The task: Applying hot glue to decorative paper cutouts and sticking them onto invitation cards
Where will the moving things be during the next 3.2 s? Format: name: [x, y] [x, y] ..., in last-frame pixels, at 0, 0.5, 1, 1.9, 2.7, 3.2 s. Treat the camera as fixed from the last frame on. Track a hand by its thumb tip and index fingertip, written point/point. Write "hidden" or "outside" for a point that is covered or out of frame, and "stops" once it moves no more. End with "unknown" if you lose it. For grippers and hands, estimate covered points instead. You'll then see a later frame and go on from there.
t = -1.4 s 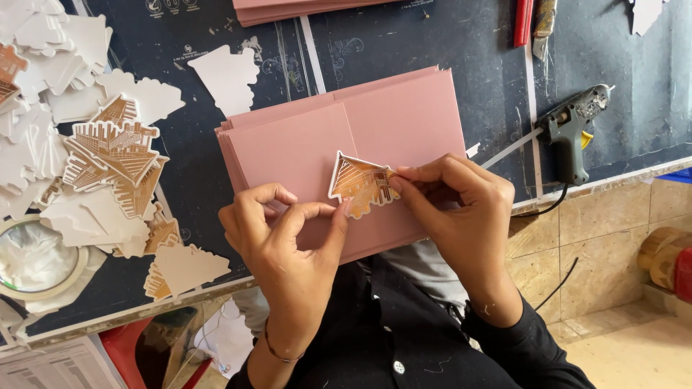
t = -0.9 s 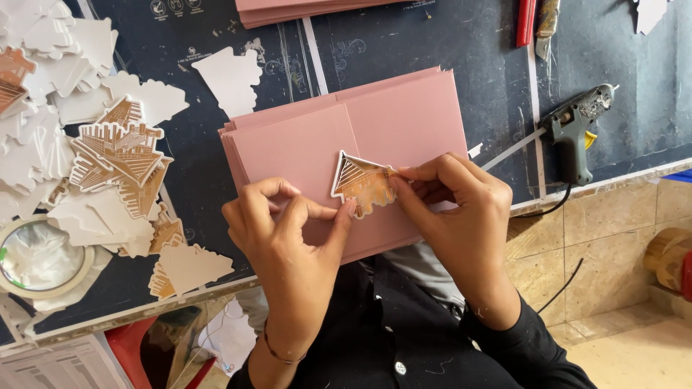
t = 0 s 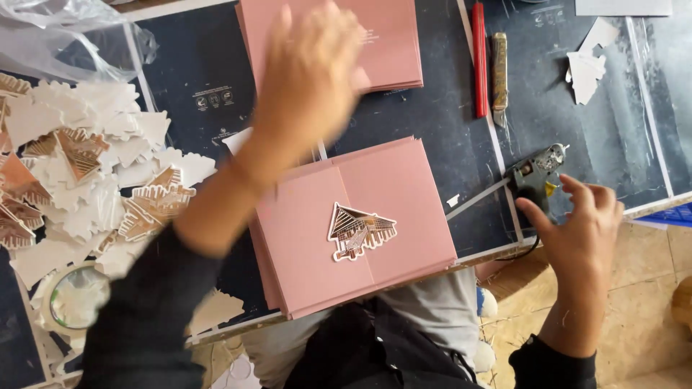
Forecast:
black hot glue gun: [535, 176] [534, 171] [552, 171] [589, 252] [494, 305] [418, 342]
pink card with white printed text: [362, 43] [364, 38] [366, 27] hidden hidden hidden
copper and white house cutout: [155, 205] hidden hidden [147, 206] [264, 265] [350, 288]
right hand: [522, 204]/[563, 178] [519, 196]/[549, 175] [548, 188]/[565, 179] [608, 252]/[589, 208] [490, 305]/[508, 246] [417, 318]/[431, 299]

